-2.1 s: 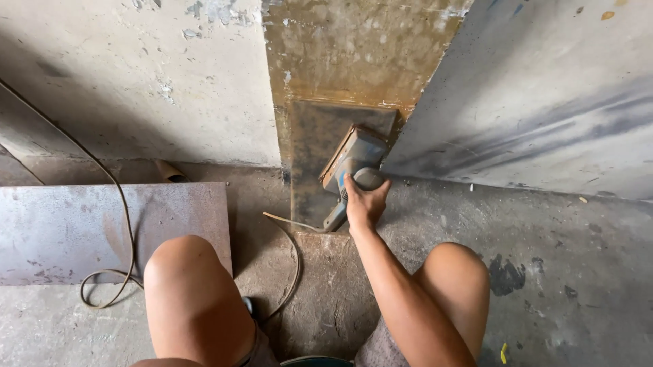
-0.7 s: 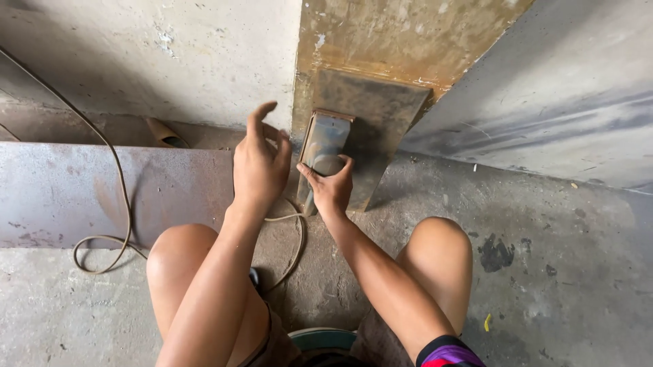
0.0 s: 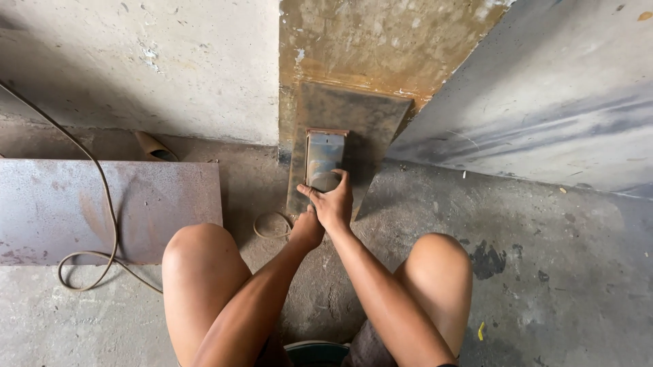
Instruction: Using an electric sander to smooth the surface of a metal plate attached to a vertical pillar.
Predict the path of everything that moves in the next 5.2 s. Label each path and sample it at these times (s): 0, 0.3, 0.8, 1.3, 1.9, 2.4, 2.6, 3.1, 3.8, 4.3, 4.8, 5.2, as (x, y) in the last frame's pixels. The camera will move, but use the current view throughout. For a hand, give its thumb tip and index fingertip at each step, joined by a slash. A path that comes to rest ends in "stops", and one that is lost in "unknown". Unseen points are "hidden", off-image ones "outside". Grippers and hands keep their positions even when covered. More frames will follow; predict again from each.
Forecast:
gray and blue corded electric sander: (324, 163) (331, 142) (307, 160) (320, 144) (334, 151) (347, 151) (340, 180) (347, 189) (346, 185) (344, 193) (347, 185) (352, 170)
left hand: (325, 219)/(315, 210) (325, 208)/(318, 198) (319, 203)/(307, 194) (322, 199)/(308, 192) (327, 207)/(315, 196) (334, 206)/(322, 194) (324, 219)/(316, 203) (324, 212)/(322, 197) (320, 201)/(321, 196) (321, 210)/(321, 200) (322, 210)/(322, 196) (324, 199)/(321, 183)
right hand: (295, 184)/(330, 173) (303, 164)/(337, 154) (281, 182)/(311, 169) (296, 164)/(327, 154) (314, 169)/(344, 163) (338, 161)/(366, 165) (347, 176)/(364, 189) (367, 183)/(364, 203) (365, 187)/(356, 207) (366, 189)/(357, 210) (373, 185)/(367, 203) (374, 168)/(372, 192)

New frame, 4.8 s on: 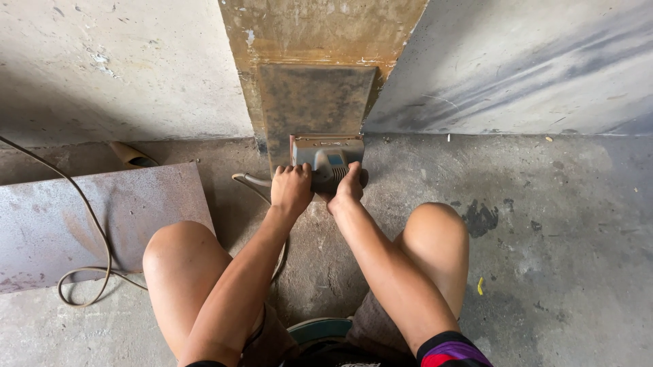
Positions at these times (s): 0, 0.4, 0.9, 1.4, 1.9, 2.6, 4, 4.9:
gray and blue corded electric sander: (328, 161) (328, 144) (308, 110) (313, 105) (317, 103) (320, 99) (310, 125) (312, 162)
left hand: (307, 190)/(305, 176) (306, 178)/(300, 162) (285, 153)/(277, 139) (278, 144)/(279, 130) (284, 137)/(282, 124) (291, 132)/(285, 119) (275, 157)/(275, 146) (278, 181)/(281, 176)
right hand: (350, 156)/(349, 175) (346, 138)/(351, 163) (323, 118)/(337, 124) (336, 116)/(332, 123) (342, 115)/(329, 122) (347, 112)/(330, 119) (329, 131)/(319, 142) (327, 165)/(325, 177)

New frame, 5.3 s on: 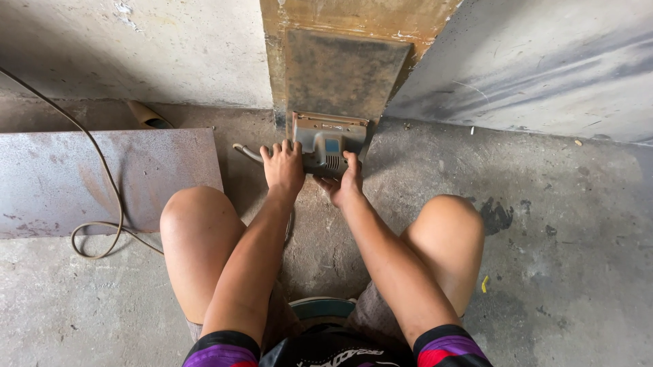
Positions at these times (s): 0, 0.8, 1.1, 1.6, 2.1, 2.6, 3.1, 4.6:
gray and blue corded electric sander: (330, 144) (327, 155) (320, 157) (319, 159) (320, 160) (321, 157) (320, 151) (328, 134)
left hand: (294, 160)/(298, 155) (297, 173)/(297, 174) (288, 177)/(289, 178) (287, 178)/(288, 179) (287, 179)/(289, 180) (288, 177)/(289, 176) (286, 173)/(289, 170) (293, 156)/(297, 151)
right hand: (343, 150)/(343, 161) (340, 163)/(340, 173) (332, 166)/(333, 176) (329, 168)/(330, 180) (331, 169)/(332, 180) (334, 167)/(333, 178) (334, 158)/(331, 171) (347, 138)/(345, 153)

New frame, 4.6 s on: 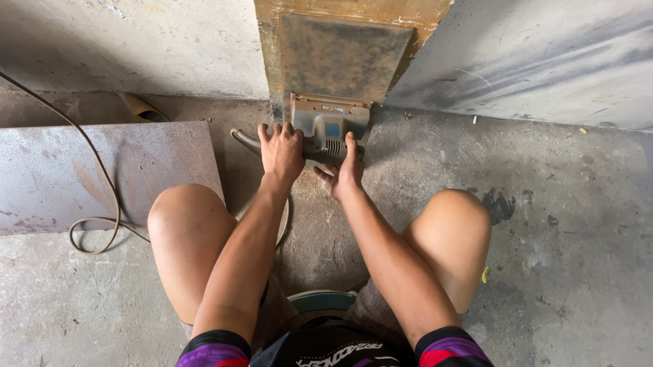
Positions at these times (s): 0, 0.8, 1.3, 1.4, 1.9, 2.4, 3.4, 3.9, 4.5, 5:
gray and blue corded electric sander: (329, 127) (338, 103) (344, 132) (341, 136) (338, 152) (326, 158) stops
left hand: (293, 151)/(296, 145) (297, 129)/(302, 123) (312, 149)/(313, 147) (311, 156)/(311, 151) (310, 173)/(310, 168) (295, 174)/(297, 175) (299, 171)/(299, 169) (302, 176)/(303, 174) stops
right hand: (348, 132)/(346, 147) (360, 105)/(363, 127) (359, 143)/(358, 155) (356, 147)/(355, 157) (353, 163)/(351, 173) (339, 169)/(333, 179) (344, 166)/(339, 176) stops

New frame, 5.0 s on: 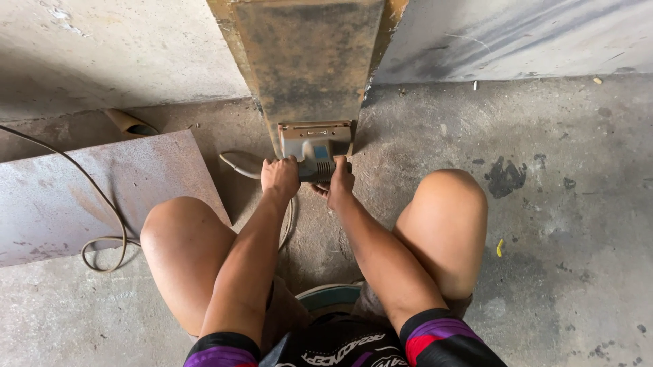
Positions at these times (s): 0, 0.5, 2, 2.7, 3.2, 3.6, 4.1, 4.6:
gray and blue corded electric sander: (315, 150) (317, 146) (318, 148) (314, 102) (309, 140) (320, 151) (306, 101) (304, 135)
left hand: (291, 176)/(290, 170) (290, 170)/(291, 165) (295, 171)/(296, 170) (286, 144)/(281, 125) (283, 169)/(280, 157) (293, 172)/(294, 166) (272, 143)/(272, 125) (280, 170)/(275, 154)
right hand: (333, 160)/(332, 170) (336, 158)/(333, 167) (341, 156)/(338, 169) (332, 104)/(342, 121) (325, 148)/(326, 159) (336, 157)/(336, 168) (323, 109)/(332, 125) (316, 138)/(327, 156)

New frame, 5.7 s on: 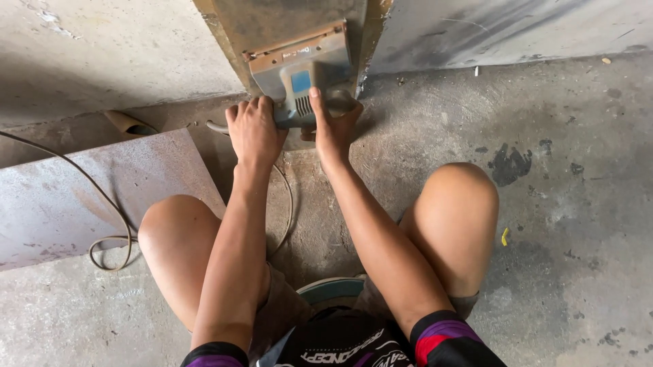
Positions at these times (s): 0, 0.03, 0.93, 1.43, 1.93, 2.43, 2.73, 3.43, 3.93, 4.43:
gray and blue corded electric sander: (301, 77) (301, 85) (301, 150) (300, 145) (306, 131) (300, 94) (306, 87) (348, 141) (346, 150) (354, 148)
left hand: (279, 126)/(270, 109) (278, 131)/(271, 114) (276, 178)/(274, 165) (278, 169)/(275, 165) (281, 159)/(277, 150) (278, 141)/(264, 121) (292, 162)/(262, 138) (347, 223)/(339, 201) (367, 244)/(344, 218) (361, 237)/(339, 215)
right hand: (312, 85)/(342, 96) (313, 91)/(343, 103) (306, 154)/(310, 165) (306, 147)/(308, 160) (313, 137)/(315, 150) (315, 111)/(320, 121) (341, 125)/(360, 123) (318, 207)/(330, 184) (327, 212)/(338, 201) (329, 203)/(340, 194)

